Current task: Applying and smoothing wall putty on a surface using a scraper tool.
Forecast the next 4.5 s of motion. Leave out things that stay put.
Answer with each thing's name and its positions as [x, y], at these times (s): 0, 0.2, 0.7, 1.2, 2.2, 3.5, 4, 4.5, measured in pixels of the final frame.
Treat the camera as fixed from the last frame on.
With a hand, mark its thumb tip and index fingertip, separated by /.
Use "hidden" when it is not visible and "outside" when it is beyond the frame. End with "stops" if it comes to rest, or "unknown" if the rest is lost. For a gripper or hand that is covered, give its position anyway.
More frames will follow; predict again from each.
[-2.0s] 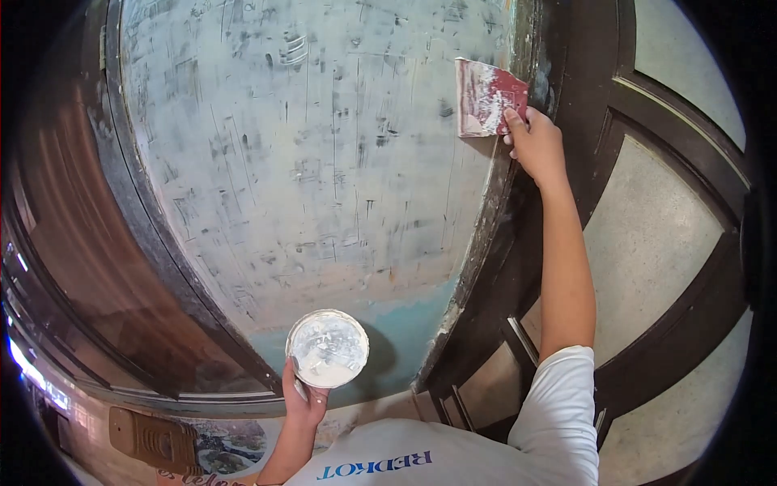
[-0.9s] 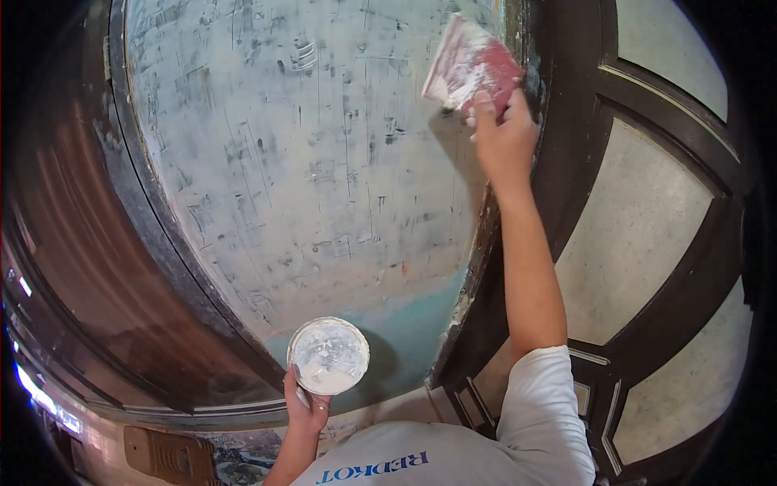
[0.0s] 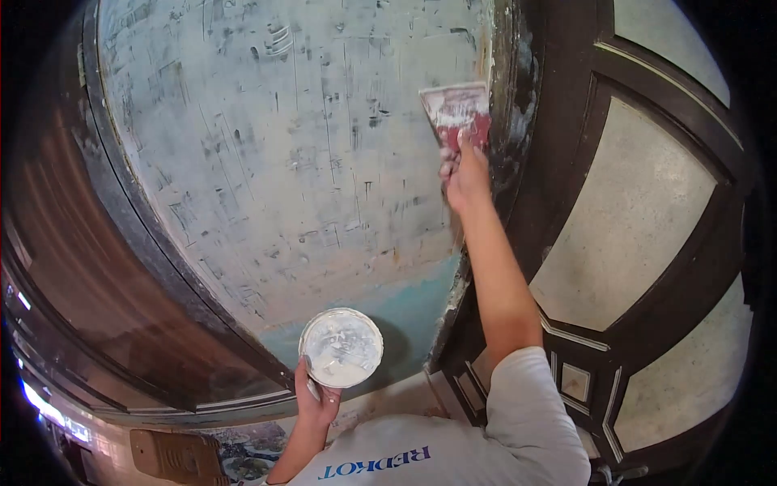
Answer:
red putty scraper: [459, 115] [439, 242] [412, 287] [407, 285] [353, 329] [229, 321] [211, 294] [177, 81]
round white putty container: [340, 347] [345, 352] [360, 345] [374, 341] [365, 341] [253, 315] [236, 312] [156, 246]
left hand: [302, 358]/[322, 343] [306, 360]/[326, 346] [322, 355]/[339, 344] [339, 353]/[355, 342] [332, 353]/[347, 341] [213, 324]/[243, 311] [195, 320]/[226, 303] [119, 276]/[142, 243]
right hand: [467, 136]/[454, 142] [445, 252]/[435, 256] [428, 291]/[428, 292] [428, 291]/[430, 291] [370, 329]/[363, 318] [247, 304]/[234, 300] [231, 285]/[217, 277] [177, 61]/[190, 42]

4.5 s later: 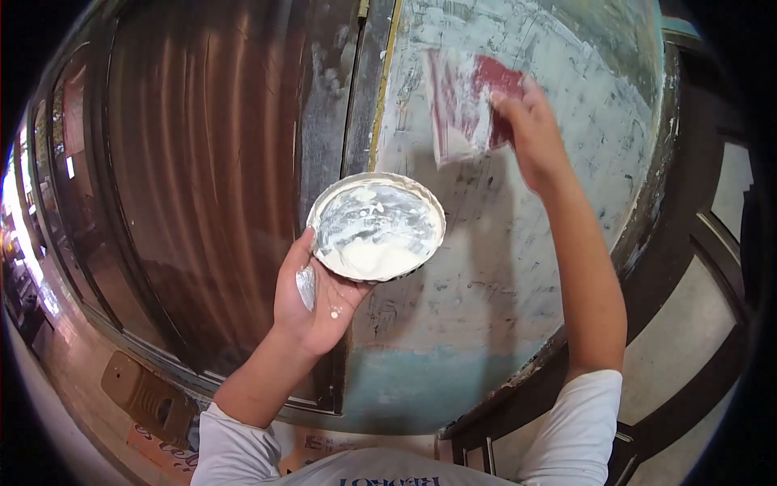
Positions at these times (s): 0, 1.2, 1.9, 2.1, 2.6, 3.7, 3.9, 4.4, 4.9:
red putty scraper: [471, 103] [446, 4] [439, 18] [437, 23] [446, 31] outside [439, 15] [435, 21] [441, 24]
round white putty container: [376, 227] [345, 277] [351, 280] [353, 281] [355, 283] [358, 288] [363, 288] [364, 287] [363, 312]
left hand: [309, 230]/[350, 214] [287, 278]/[322, 263] unknown
right hand: [493, 93]/[491, 80] outside outside [465, 5]/[457, 2] [461, 18]/[472, 21] [484, 6]/outside [470, 24]/[459, 10] [487, 27]/[451, 19] [474, 33]/[438, 25]

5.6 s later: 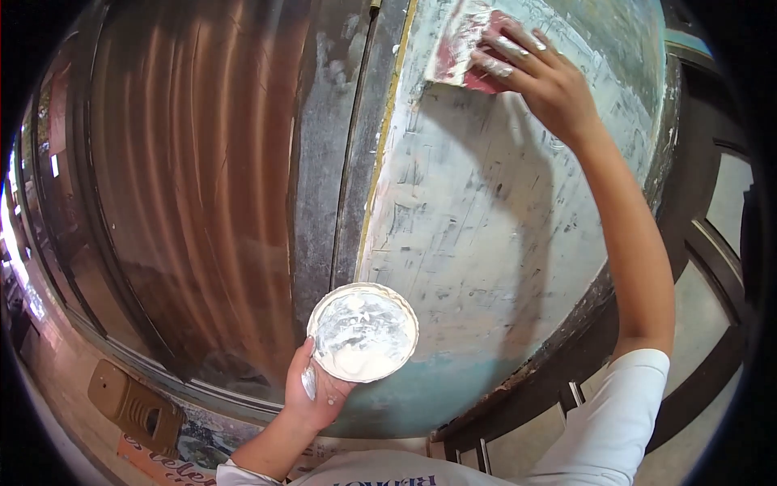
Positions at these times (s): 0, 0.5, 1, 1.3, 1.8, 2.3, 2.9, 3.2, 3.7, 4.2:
red putty scraper: [470, 49] [461, 76] [460, 91] [458, 92] [471, 84] [464, 136] [384, 319] [403, 299] [469, 174] [467, 63]
round white putty container: [363, 333] [368, 339] [370, 341] [367, 342] [350, 343] [366, 335] [388, 324] [387, 318] [406, 268] [411, 277]
left hand: [311, 338]/[343, 321] [316, 343]/[346, 329] [319, 344]/[351, 332] [316, 345]/[347, 333] [300, 350]/[331, 337] unknown
right hand: [514, 74]/[476, 56] [505, 98]/[475, 86] [489, 92]/[499, 83] [482, 92]/[501, 109] [498, 85]/[505, 98] [497, 117]/[497, 111] [409, 304]/[398, 297] [434, 278]/[425, 267] [476, 149]/[471, 133] [473, 38]/[472, 16]

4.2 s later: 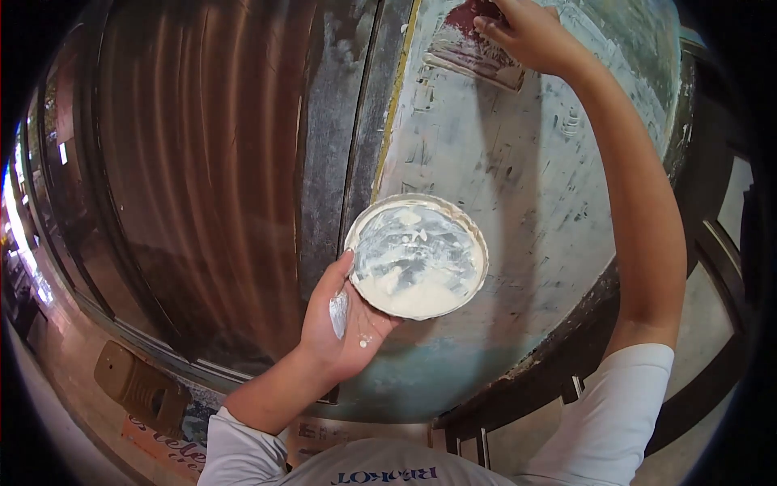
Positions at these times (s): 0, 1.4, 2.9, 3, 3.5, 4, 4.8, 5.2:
red putty scraper: [477, 45] [459, 73] [455, 119] [463, 96] [467, 41] [450, 77] [523, 8] [472, 120]
round white putty container: [416, 256] [386, 280] [373, 309] [376, 309] [364, 313] [366, 319] [371, 327] [378, 330]
left hand: [348, 250]/[389, 237] [331, 283]/[366, 266] [321, 314]/[353, 295] [322, 312]/[356, 295] [314, 317]/[344, 301] [317, 322]/[347, 307] [324, 331]/[353, 316] [332, 331]/[362, 316]
right hand: [483, 20]/outside [457, 120]/[458, 116] [476, 132]/[476, 125] [482, 87]/[493, 79] [477, 8]/[482, 2] [461, 48]/[473, 39] [521, 12]/[518, 1] [479, 158]/[459, 138]

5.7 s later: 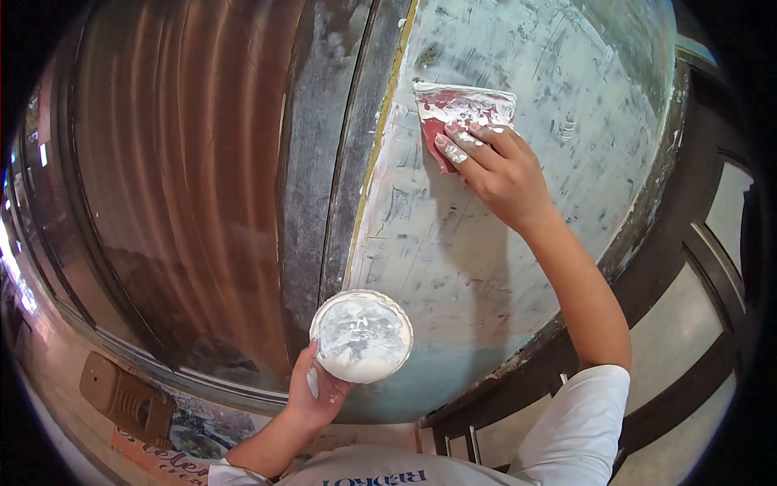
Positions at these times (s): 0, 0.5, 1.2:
red putty scraper: [461, 118] [505, 123] [459, 116]
round white putty container: [361, 337] [359, 346] [357, 353]
left hand: [314, 341]/[341, 330] [312, 351]/[342, 335] [312, 359]/[340, 344]
right hand: [469, 162]/[448, 141] [528, 146]/[524, 135] [500, 101]/[503, 110]

